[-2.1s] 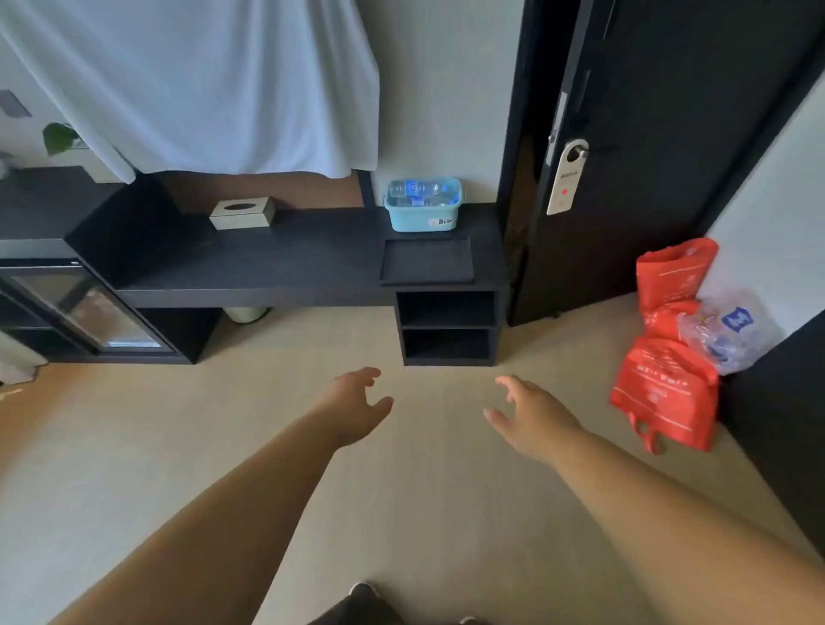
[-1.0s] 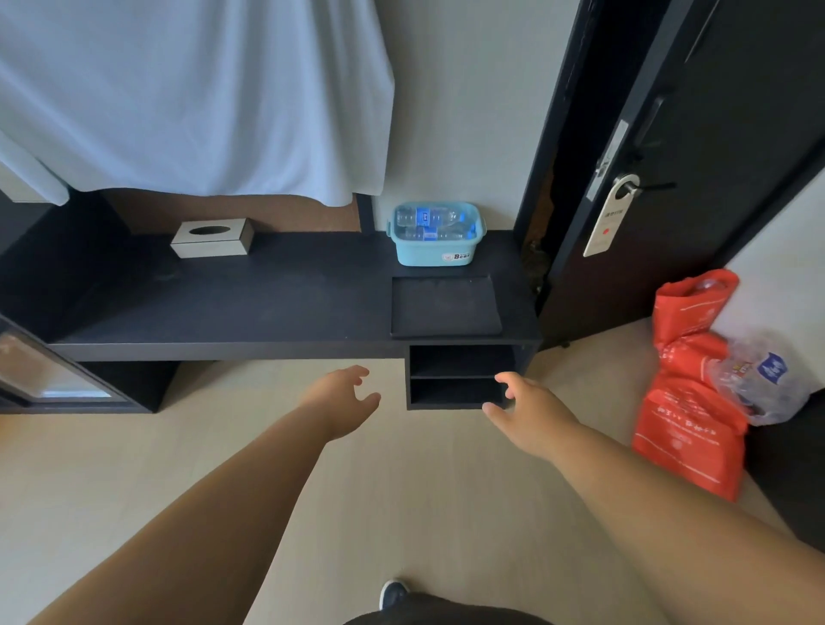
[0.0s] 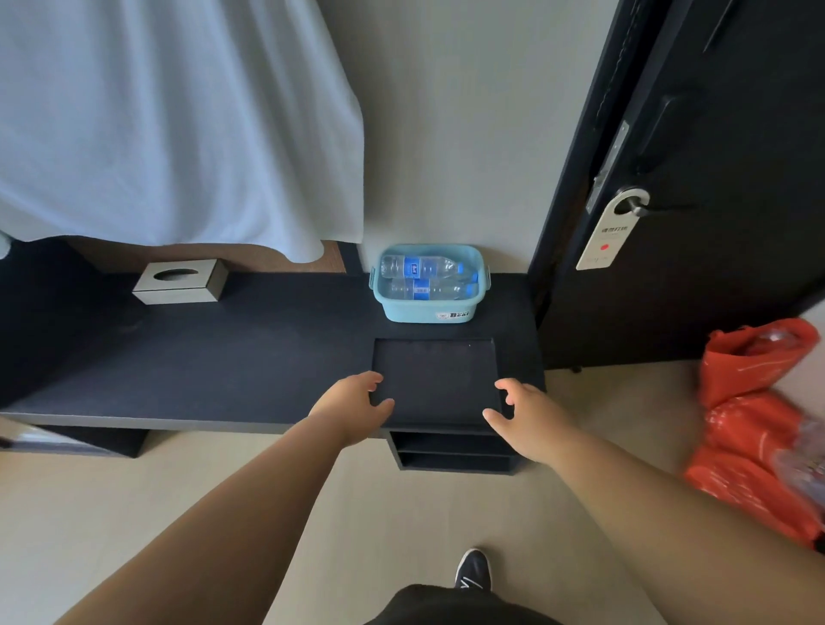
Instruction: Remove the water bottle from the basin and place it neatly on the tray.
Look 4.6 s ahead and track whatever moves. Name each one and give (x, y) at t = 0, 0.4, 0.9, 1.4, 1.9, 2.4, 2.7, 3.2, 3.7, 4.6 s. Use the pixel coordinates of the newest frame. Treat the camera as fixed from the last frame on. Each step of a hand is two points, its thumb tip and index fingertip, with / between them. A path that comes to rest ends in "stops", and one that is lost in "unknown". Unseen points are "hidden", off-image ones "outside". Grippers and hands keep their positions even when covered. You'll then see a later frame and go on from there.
clear water bottle with blue label: (420, 268) (420, 268) (420, 268) (420, 268) (420, 268) (422, 275) (425, 274) (450, 314) (447, 330) (427, 361)
clear water bottle with blue label: (428, 290) (428, 290) (428, 290) (428, 290) (428, 290) (428, 290) (428, 290) (435, 284) (433, 288) (383, 342)
left hand: (390, 398)/(378, 373) (393, 366)/(382, 349) (374, 314)/(367, 303) (365, 287)/(362, 279) (385, 271)/(380, 261) (396, 262)/(386, 255) (406, 249)/(403, 253) (426, 290)/(424, 278) (427, 297)/(428, 280) (392, 347)/(383, 344)
right hand: (486, 407)/(498, 380) (483, 372)/(492, 352) (456, 326)/(467, 311) (434, 301)/(448, 292) (445, 276)/(455, 262) (458, 264)/(459, 270) (458, 269)/(455, 277) (491, 296)/(486, 302) (485, 309)/(482, 316) (436, 325)/(435, 329)

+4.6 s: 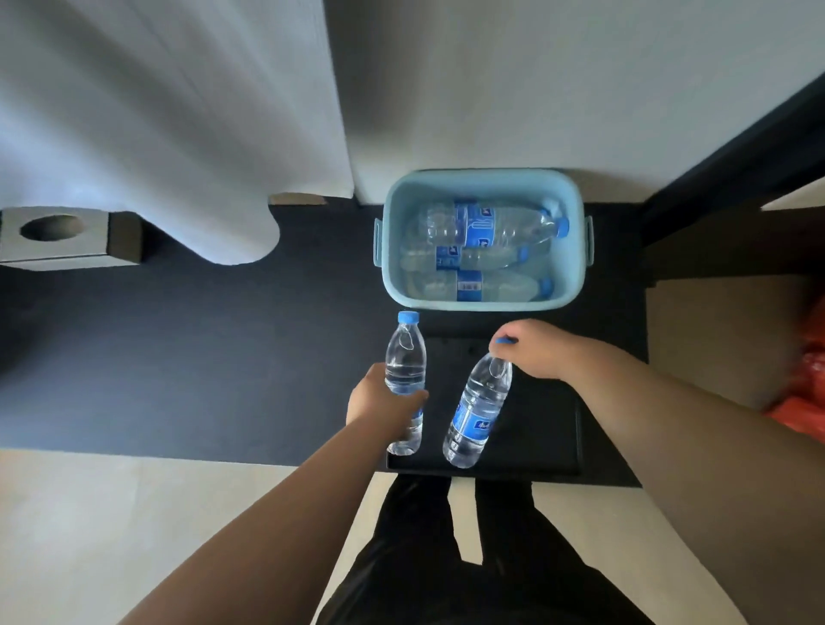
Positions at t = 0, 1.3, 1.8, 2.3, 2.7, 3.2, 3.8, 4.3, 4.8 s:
clear water bottle with blue label: (478, 408) (451, 399) stops
clear water bottle with blue label: (491, 225) (491, 225) (500, 227) (482, 221) (472, 217) (453, 222) (490, 392) (504, 404) (509, 403)
clear water bottle with blue label: (481, 286) (481, 286) (478, 288) (472, 293) (469, 287) (508, 268) (543, 375) (530, 411) (521, 413)
left hand: (423, 394)/(406, 383) (454, 292)/(438, 285) (482, 243)/(482, 203) (456, 244)/(452, 207) (451, 246)/(440, 218) (460, 265)/(424, 243) (505, 405)/(473, 387) (504, 419)/(476, 403) (510, 414)/(480, 398)
right hand: (493, 347)/(492, 353) (522, 289)/(516, 298) (508, 286)/(520, 281) (525, 288)/(528, 287) (485, 287)/(512, 260) (549, 241)/(550, 272) (575, 307)/(599, 343) (542, 346)/(567, 374) (545, 352)/(562, 387)

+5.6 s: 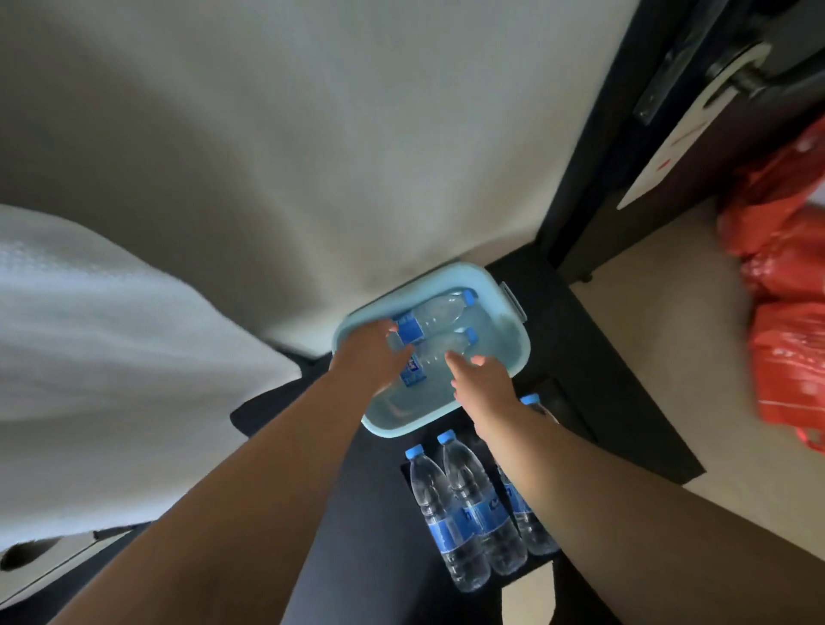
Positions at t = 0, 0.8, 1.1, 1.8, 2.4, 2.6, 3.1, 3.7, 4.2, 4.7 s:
clear water bottle with blue label: (423, 320) (426, 326) (423, 327) (422, 384) (459, 517) (454, 525) (462, 508) stops
clear water bottle with blue label: (427, 361) (423, 372) (426, 372) (482, 385) (528, 482) (520, 487) (509, 489) (513, 473) stops
left hand: (410, 344)/(397, 325) (418, 350)/(396, 329) (414, 352)/(400, 344) (439, 408)/(416, 409) (487, 536)/(455, 542) (480, 543)/(453, 554) (487, 523)/(444, 533) (461, 513)/(433, 534) (431, 509)/(411, 527) (429, 506)/(451, 538)
right hand: (449, 346)/(470, 354) (425, 357)/(451, 357) (436, 337)/(460, 348) (467, 350)/(466, 338) (502, 454)/(509, 447) (491, 464)/(503, 454) (472, 467)/(506, 431) (518, 475)/(532, 430) (568, 440)/(589, 403) (557, 439)/(580, 450)

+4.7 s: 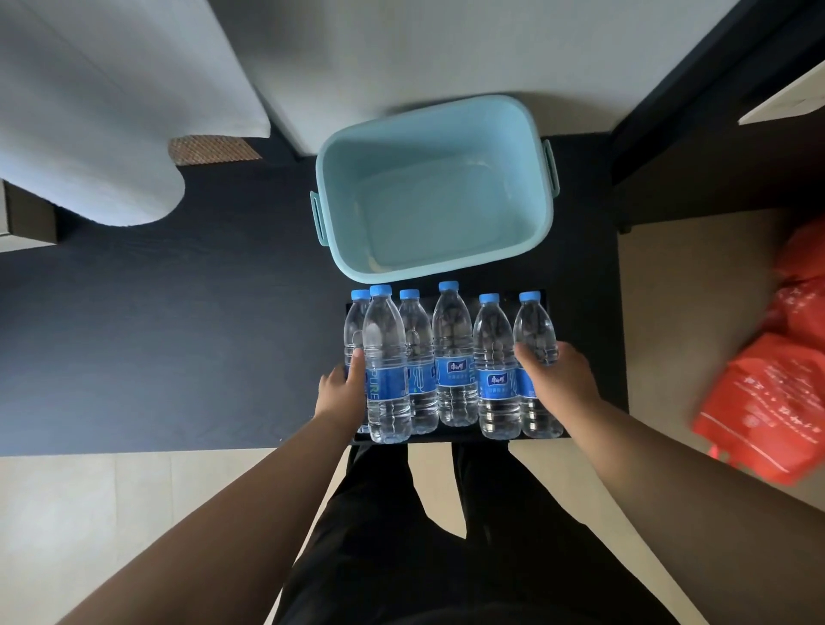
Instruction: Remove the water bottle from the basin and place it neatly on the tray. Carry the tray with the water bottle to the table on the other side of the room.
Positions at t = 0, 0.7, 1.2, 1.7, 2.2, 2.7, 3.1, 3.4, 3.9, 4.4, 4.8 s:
black rectangular tray: (450, 369) (457, 371) (455, 370) (461, 376) (467, 385) (407, 412) (325, 476) (239, 565) outside outside outside
clear water bottle with blue label: (419, 365) (417, 366) (419, 367) (427, 370) (427, 388) (355, 450) (261, 549) outside outside outside outside
clear water bottle with blue label: (357, 360) (364, 356) (361, 352) (367, 362) (359, 387) (277, 482) (194, 602) outside outside outside outside
clear water bottle with blue label: (496, 369) (494, 374) (497, 376) (504, 377) (514, 384) (452, 399) (355, 466) (249, 559) outside outside outside
clear water bottle with blue label: (536, 366) (538, 374) (540, 376) (548, 376) (562, 376) (502, 364) (403, 409) (293, 491) outside outside outside
clear water bottle with blue label: (385, 366) (388, 366) (387, 371) (394, 365) (392, 388) (316, 459) (231, 564) outside outside outside outside
clear water bottle with blue label: (454, 356) (453, 359) (456, 362) (462, 363) (467, 374) (397, 409) (302, 489) (203, 590) outside outside outside
left hand: (358, 347)/(366, 385) (376, 333)/(366, 360) (388, 339)/(354, 361) (381, 330)/(366, 357) (380, 360)/(370, 370) (260, 465)/(299, 437) (158, 588)/(233, 538) outside outside outside outside
right hand: (513, 345)/(529, 366) (509, 340)/(538, 352) (515, 339)/(525, 360) (517, 343)/(530, 346) (525, 346)/(539, 340) (445, 360)/(470, 325) (320, 434)/(368, 378) (222, 504)/(257, 468) outside/(92, 620) outside outside

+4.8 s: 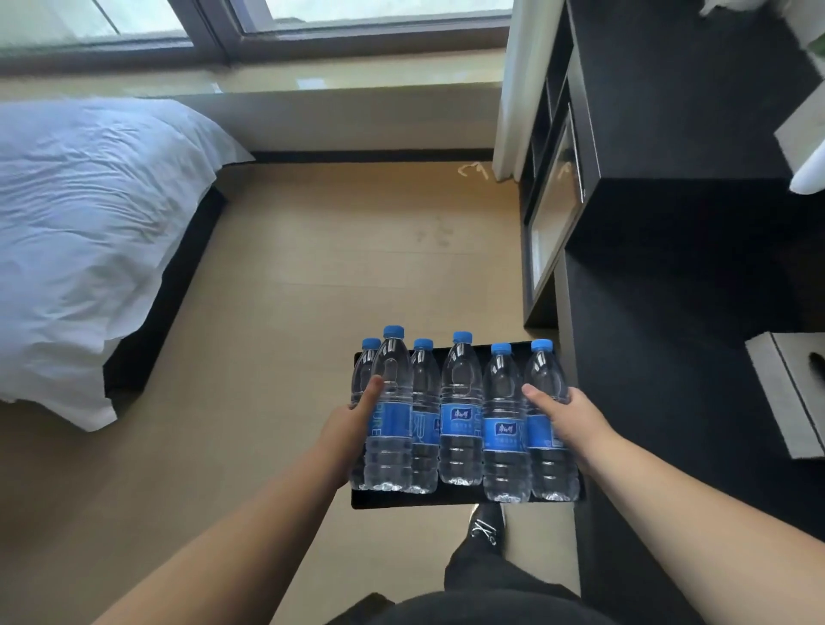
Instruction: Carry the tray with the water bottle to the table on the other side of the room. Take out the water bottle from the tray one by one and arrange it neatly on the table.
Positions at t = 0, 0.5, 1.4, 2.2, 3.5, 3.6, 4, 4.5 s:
black rectangular tray: (463, 424) (475, 333) (458, 181) (527, 84) (620, 94) (620, 96) (618, 101) (615, 104)
clear water bottle with blue label: (423, 417) (442, 317) (427, 149) (508, 42) (632, 37) (633, 39) (632, 44) (628, 48)
clear water bottle with blue label: (363, 410) (387, 312) (384, 143) (472, 32) (635, 1) (636, 2) (635, 8) (631, 12)
clear water bottle with blue label: (504, 424) (518, 316) (487, 151) (560, 47) (632, 75) (633, 77) (633, 82) (629, 86)
clear water bottle with blue label: (549, 423) (561, 314) (521, 150) (590, 51) (635, 108) (635, 110) (636, 114) (632, 118)
clear water bottle with blue label: (391, 410) (410, 310) (404, 141) (489, 32) (636, 14) (638, 15) (636, 21) (631, 25)
clear water bottle with blue label: (460, 411) (477, 307) (456, 142) (534, 38) (639, 47) (641, 50) (641, 54) (637, 58)
left hand: (379, 371)/(385, 413) (406, 258)/(405, 316) (403, 74)/(401, 141) outside/(483, 29) outside/(632, 21) outside/(635, 21) outside/(630, 22) outside/(624, 23)
right hand: (520, 387)/(535, 393) (534, 280)/(547, 294) (503, 117)/(525, 145) (580, 28)/(581, 55) (658, 68)/(641, 87) (657, 73)/(642, 88) (658, 73)/(644, 88) (655, 83)/(638, 102)

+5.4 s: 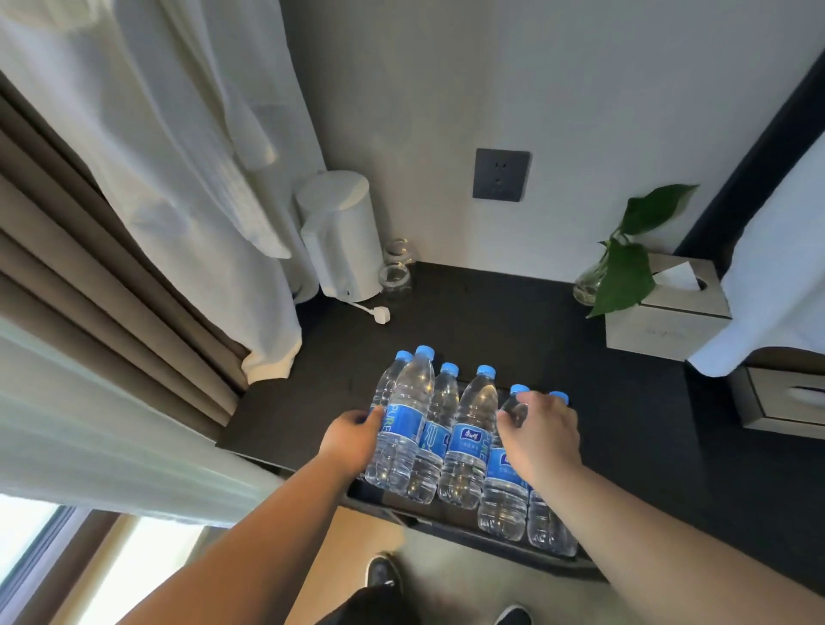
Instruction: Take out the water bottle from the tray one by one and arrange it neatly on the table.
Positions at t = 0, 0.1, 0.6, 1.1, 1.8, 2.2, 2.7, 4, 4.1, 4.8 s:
clear water bottle with blue label: (384, 411) (384, 411) (381, 420) (385, 426) (374, 422) (381, 349) (419, 265) (430, 259) stops
clear water bottle with blue label: (404, 420) (404, 420) (407, 425) (412, 431) (407, 428) (413, 362) (454, 273) (465, 263) stops
left hand: (381, 405)/(379, 420) (382, 402)/(380, 419) (404, 361)/(390, 383) (410, 358)/(389, 375) (398, 348)/(384, 360) (384, 301)/(373, 301) (431, 237)/(418, 233) (451, 370)/(429, 385) (449, 372)/(425, 393) (447, 364)/(431, 384)
right hand: (501, 408)/(518, 395) (491, 400)/(501, 396) (427, 353)/(444, 389) (422, 355)/(435, 370) (416, 340)/(431, 365) (421, 289)/(430, 302) (455, 242)/(463, 244) (479, 360)/(496, 375) (474, 364)/(492, 378) (459, 363)/(478, 379)

